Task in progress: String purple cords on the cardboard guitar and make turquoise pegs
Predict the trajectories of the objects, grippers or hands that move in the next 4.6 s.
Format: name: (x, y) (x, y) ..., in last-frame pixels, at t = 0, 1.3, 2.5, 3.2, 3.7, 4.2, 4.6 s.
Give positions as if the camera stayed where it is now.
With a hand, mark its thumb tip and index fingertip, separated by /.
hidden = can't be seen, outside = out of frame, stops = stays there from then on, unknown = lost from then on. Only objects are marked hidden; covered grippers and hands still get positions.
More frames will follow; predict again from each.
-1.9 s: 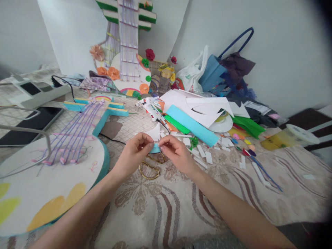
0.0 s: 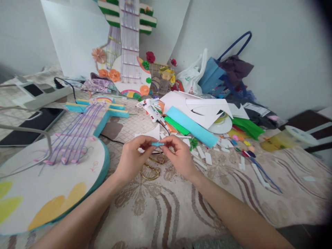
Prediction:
left hand: (154, 147)/(157, 143) (156, 147)/(155, 151) (158, 149)/(157, 148) (156, 141)/(157, 145) (154, 145)/(154, 140) (158, 144)/(155, 140) (159, 146)/(158, 144)

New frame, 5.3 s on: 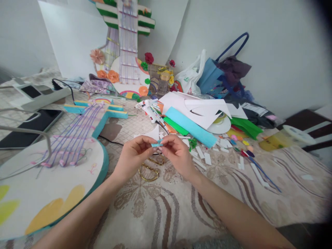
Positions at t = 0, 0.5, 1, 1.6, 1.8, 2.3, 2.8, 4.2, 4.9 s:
left hand: (159, 149)/(156, 144) (159, 149)/(156, 145) (159, 148)/(156, 148) (158, 146)/(155, 150) (158, 147)/(154, 150) (159, 148)/(153, 149) (158, 147)/(152, 145) (155, 141)/(154, 145) (157, 145)/(152, 149)

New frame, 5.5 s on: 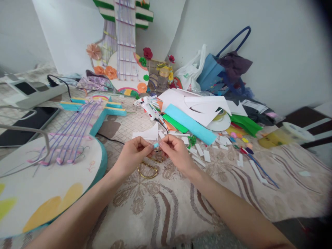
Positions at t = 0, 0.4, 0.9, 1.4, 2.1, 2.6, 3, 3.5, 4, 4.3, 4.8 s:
left hand: (156, 146)/(149, 148) (156, 142)/(152, 142) (156, 147)/(151, 142) (155, 142)/(153, 141) (157, 147)/(153, 143) (158, 148)/(159, 140) (159, 149)/(160, 140) stops
right hand: (159, 143)/(161, 148) (160, 142)/(161, 147) (156, 143)/(157, 148) (159, 142)/(160, 147) (158, 144)/(157, 144) (161, 143)/(158, 142) (162, 141)/(160, 142) (164, 139)/(162, 142) (162, 140)/(162, 145) (166, 139)/(168, 146) (162, 139)/(161, 139)

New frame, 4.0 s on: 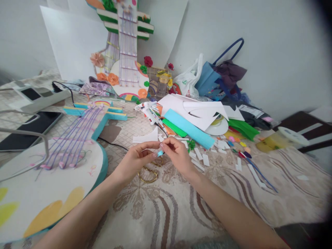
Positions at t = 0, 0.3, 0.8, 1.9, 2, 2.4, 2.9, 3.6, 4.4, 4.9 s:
small folded turquoise paper piece: (160, 153) (161, 154) (160, 152) (161, 154) (160, 152) (155, 150) (156, 150) (152, 143) (152, 142) (150, 141)
left hand: (160, 154)/(162, 146) (160, 155)/(162, 143) (160, 154)/(161, 145) (161, 155)/(162, 148) (160, 153)/(160, 147) (156, 147)/(156, 144) (157, 151)/(153, 158) (152, 145)/(149, 150) (152, 144)/(150, 150) (151, 141)/(149, 147)
right hand: (162, 145)/(162, 149) (165, 143)/(167, 150) (162, 144)/(161, 143) (161, 145)/(162, 150) (162, 144)/(163, 150) (158, 147)/(160, 152) (158, 147)/(159, 151) (182, 134)/(176, 132) (172, 134)/(169, 134) (159, 160)/(154, 157)

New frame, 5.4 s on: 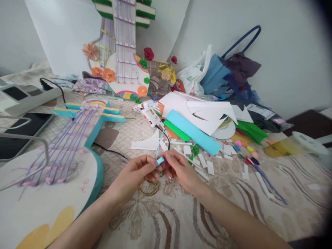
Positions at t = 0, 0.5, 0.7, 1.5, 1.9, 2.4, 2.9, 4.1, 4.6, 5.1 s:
small folded turquoise paper piece: (160, 160) (167, 171) (167, 172) (166, 171) (162, 170) (163, 172) (162, 171) (161, 166) (147, 152) (139, 146)
thin turquoise paper strip: (158, 152) (163, 159) (163, 159) (165, 174) (163, 173) (163, 175) (164, 173) (161, 168) (147, 153) (132, 142)
left hand: (160, 162)/(158, 168) (169, 173)/(164, 179) (168, 174)/(164, 180) (166, 172)/(160, 178) (165, 170)/(161, 173) (166, 174)/(164, 176) (166, 179)/(164, 180) (164, 170)/(161, 173) (150, 155)/(146, 157) (142, 149)/(139, 153)
right hand: (165, 155)/(160, 160) (164, 158)/(165, 164) (165, 156)/(166, 166) (163, 163)/(167, 169) (161, 167)/(167, 170) (161, 168)/(167, 171) (160, 171)/(165, 175) (162, 165)/(164, 167) (160, 133)/(161, 130) (145, 115)/(149, 119)

